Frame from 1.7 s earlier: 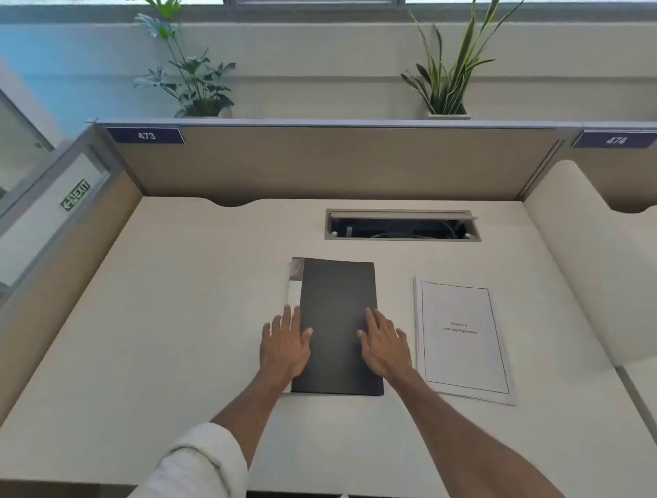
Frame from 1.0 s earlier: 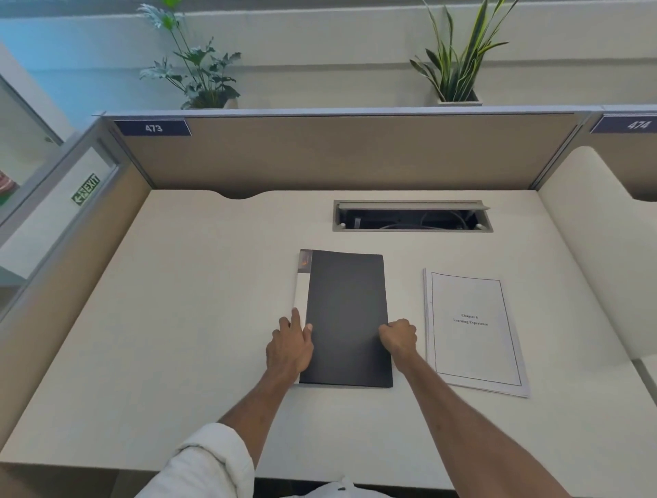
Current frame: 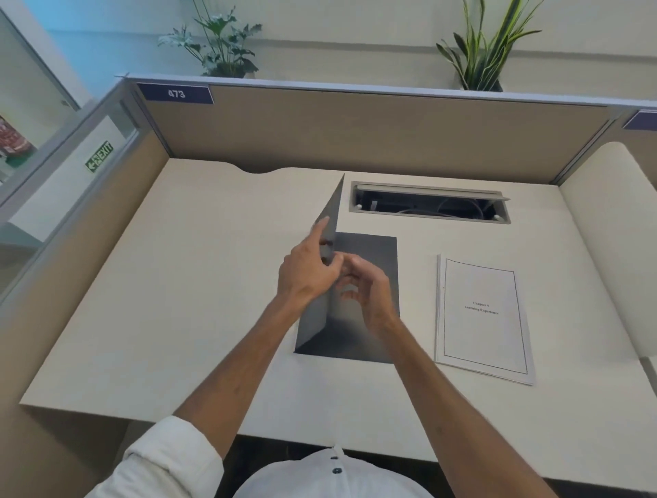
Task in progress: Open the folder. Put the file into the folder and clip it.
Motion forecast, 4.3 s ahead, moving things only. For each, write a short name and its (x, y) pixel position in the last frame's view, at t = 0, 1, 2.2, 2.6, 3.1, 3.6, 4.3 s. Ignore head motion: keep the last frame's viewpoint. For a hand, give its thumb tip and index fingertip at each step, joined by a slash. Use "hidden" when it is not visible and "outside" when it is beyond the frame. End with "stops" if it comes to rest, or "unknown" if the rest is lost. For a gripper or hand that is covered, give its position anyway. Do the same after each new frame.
black clip folder: (347, 298) (302, 290) stops
left hand: (345, 251)/(324, 212) (235, 281)/(216, 260) (312, 295)/(304, 264) (316, 295)/(302, 262) (311, 288)/(317, 270) (313, 267)/(316, 265) (306, 264)/(320, 241)
right hand: (353, 260)/(332, 263) (323, 331)/(332, 293) (354, 297)/(361, 272) stops

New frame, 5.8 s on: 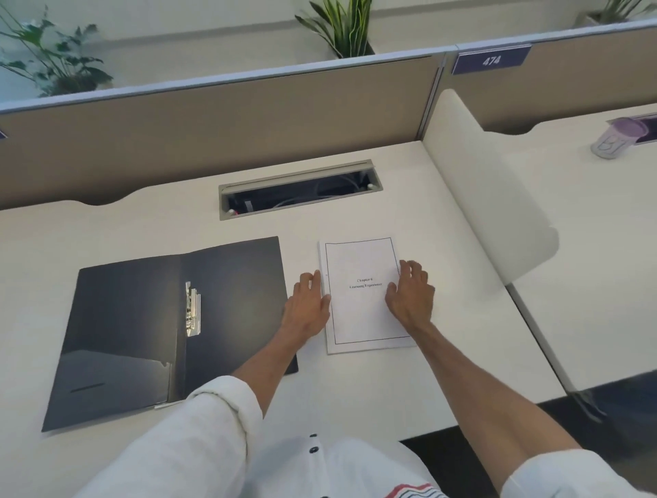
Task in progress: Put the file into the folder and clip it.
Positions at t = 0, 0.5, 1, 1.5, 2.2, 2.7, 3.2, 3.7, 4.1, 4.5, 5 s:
white printed paper stack: (364, 294) (365, 293) (365, 291) (364, 288) (292, 284) (247, 301) (232, 307) (232, 310) stops
left hand: (326, 296)/(316, 274) (328, 300)/(318, 281) (326, 302)/(317, 279) (325, 300)/(319, 287) (241, 309)/(244, 304) (188, 336)/(200, 333) (170, 345)/(184, 348) (171, 354)/(179, 365) (177, 358)/(184, 366) (177, 359)/(184, 361) (191, 365)/(178, 337)
right hand: (397, 286)/(406, 266) (397, 282)/(413, 279) (399, 282)/(408, 272) (401, 282)/(395, 273) (328, 277)/(326, 273) (283, 293)/(282, 287) (269, 297)/(269, 295) (268, 303)/(280, 292) (271, 311)/(277, 300) (271, 311)/(279, 300) (274, 296)/(276, 296)

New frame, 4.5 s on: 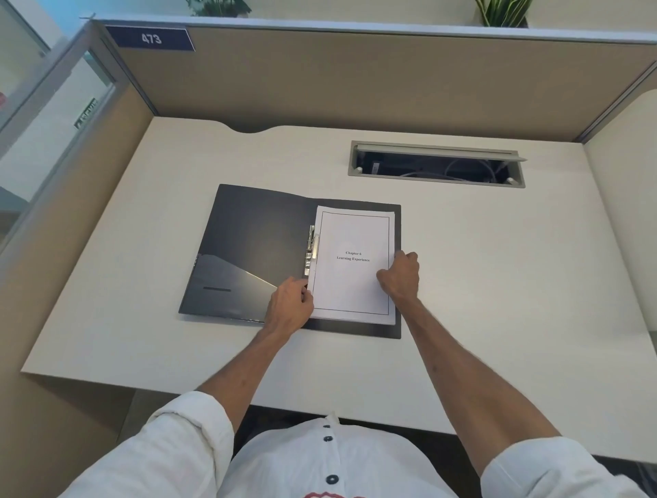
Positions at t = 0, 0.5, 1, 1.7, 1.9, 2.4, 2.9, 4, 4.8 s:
left hand: (303, 291)/(305, 295) (313, 300)/(305, 272) (326, 320)/(322, 265) (328, 316)/(324, 265) (327, 316)/(326, 265) (325, 316)/(325, 267) (326, 316)/(324, 271) (308, 294)/(309, 285) (307, 295)/(307, 289)
right hand: (391, 276)/(397, 268) (399, 263)/(398, 264) (359, 220)/(356, 206) (342, 212)/(347, 208) (344, 211)/(347, 207) (345, 211)/(347, 206) (352, 212)/(347, 205) (398, 293)/(396, 288) (397, 291)/(396, 286)

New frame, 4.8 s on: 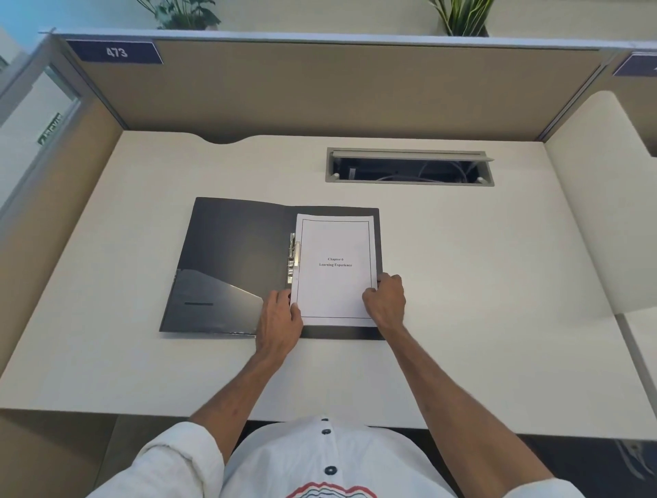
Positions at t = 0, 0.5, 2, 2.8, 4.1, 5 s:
left hand: (290, 304)/(290, 297) (288, 305)/(289, 299) (284, 251)/(292, 224) (289, 258)/(290, 258) (294, 277)/(264, 245) (212, 290)/(186, 266)
right hand: (379, 293)/(379, 288) (380, 294)/(380, 290) (328, 278)/(325, 250) (328, 277)/(325, 250) (330, 278)/(326, 250) (264, 294)/(254, 267)

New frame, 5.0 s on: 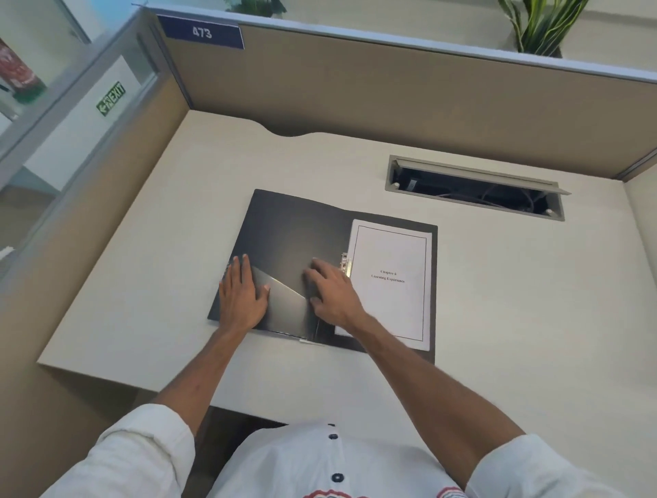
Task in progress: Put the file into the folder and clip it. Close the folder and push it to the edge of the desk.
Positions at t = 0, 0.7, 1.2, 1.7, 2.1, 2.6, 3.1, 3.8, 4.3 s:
black clip folder: (331, 272) (331, 272) (363, 284) (391, 282) (391, 285) (387, 286) (376, 282) (331, 245) (335, 209)
left hand: (263, 285)/(241, 256) (224, 250)/(234, 241) (327, 265)/(341, 244) (378, 306)/(381, 283) (371, 321)/(374, 291) (367, 318)/(372, 286) (354, 321)/(352, 279) (311, 271)/(308, 242) (308, 228)/(310, 202)
right hand: (317, 298)/(309, 269) (286, 305)/(296, 259) (351, 258)/(344, 249) (445, 286)/(431, 293) (447, 323)/(449, 295) (414, 320)/(420, 290) (386, 317)/(398, 283) (342, 271)/(352, 240) (338, 230)/(350, 203)

